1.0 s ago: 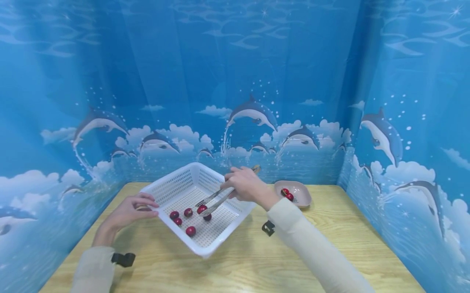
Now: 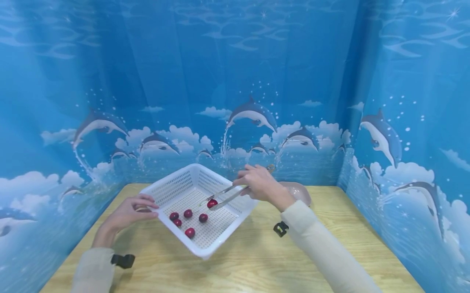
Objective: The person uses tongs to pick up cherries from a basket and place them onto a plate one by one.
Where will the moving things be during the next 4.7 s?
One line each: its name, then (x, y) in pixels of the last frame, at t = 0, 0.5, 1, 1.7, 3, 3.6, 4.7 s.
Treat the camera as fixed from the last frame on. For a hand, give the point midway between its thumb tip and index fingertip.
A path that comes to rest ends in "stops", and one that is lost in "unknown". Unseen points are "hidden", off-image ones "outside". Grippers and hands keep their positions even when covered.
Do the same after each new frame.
metal tongs: (236, 188) (245, 185) (255, 184) (270, 180) (301, 182) (310, 186) (316, 192)
red cherry: (212, 203) (220, 199) (229, 196) (242, 189) (270, 184) (278, 187) (286, 192)
right hand: (235, 191) (244, 188) (253, 185) (268, 182) (297, 183) (305, 186) (312, 193)

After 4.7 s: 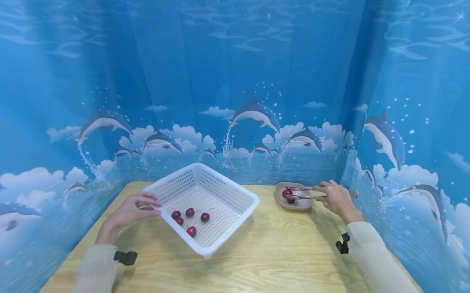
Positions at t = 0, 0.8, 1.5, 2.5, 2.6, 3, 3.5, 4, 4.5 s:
metal tongs: (318, 193) (320, 197) (315, 192) (286, 182) (281, 182) (267, 182) (254, 186) (243, 188) (233, 191)
right hand: (314, 194) (315, 198) (309, 192) (280, 186) (276, 185) (262, 186) (249, 189) (239, 190) (230, 193)

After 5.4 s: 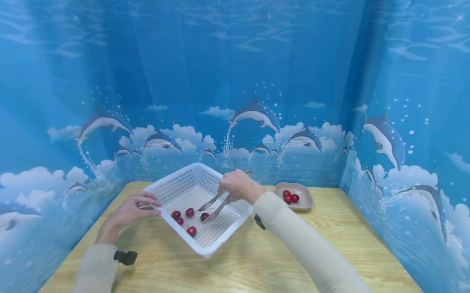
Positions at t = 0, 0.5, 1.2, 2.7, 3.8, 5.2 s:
metal tongs: (223, 198) (221, 199) (222, 199) (232, 192) (237, 190) (256, 187)
dark red cherry: (205, 217) (205, 217) (206, 216) (209, 207) (213, 204) (231, 196)
right hand: (221, 200) (218, 201) (219, 202) (229, 196) (235, 194) (254, 189)

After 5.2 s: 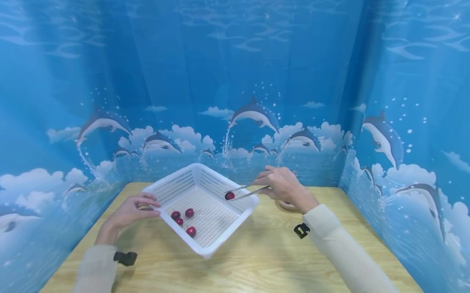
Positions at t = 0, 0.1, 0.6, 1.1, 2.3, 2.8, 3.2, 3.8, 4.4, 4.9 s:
metal tongs: (256, 186) (258, 186) (269, 184) (278, 181) (307, 181) (315, 185) (320, 186) (324, 190) (324, 192) (319, 185)
dark red cherry: (230, 196) (231, 196) (240, 191) (247, 187) (275, 184) (285, 186) (291, 187) (295, 189) (296, 193) (297, 193)
right hand: (254, 189) (256, 189) (265, 186) (273, 184) (301, 183) (309, 186) (314, 188) (317, 191) (318, 194) (313, 187)

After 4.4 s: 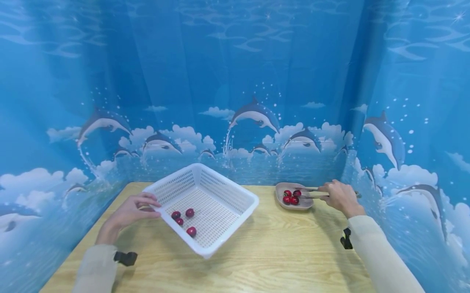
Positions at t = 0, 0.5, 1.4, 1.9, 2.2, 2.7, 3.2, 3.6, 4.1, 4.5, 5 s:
metal tongs: (325, 192) (320, 186) (282, 178) (260, 180) (252, 183) (238, 188) (219, 188) (208, 191) (207, 193) stops
right hand: (318, 195) (313, 188) (274, 179) (256, 182) (245, 186) (230, 194) (215, 192) (208, 194) (206, 195) stops

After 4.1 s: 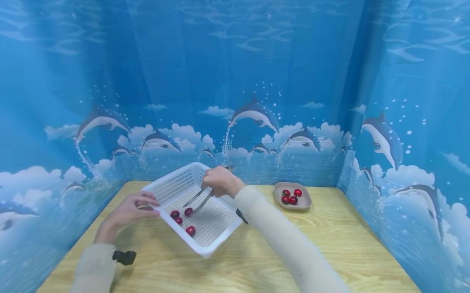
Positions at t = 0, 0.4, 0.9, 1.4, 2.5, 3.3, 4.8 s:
metal tongs: (206, 192) (204, 193) (204, 194) (202, 195) (216, 187) (223, 189) (236, 186)
dark red cherry: (189, 212) (189, 212) (187, 212) (187, 211) (192, 203) (197, 203) (209, 197)
right hand: (206, 194) (204, 196) (204, 197) (203, 198) (214, 190) (221, 191) (235, 188)

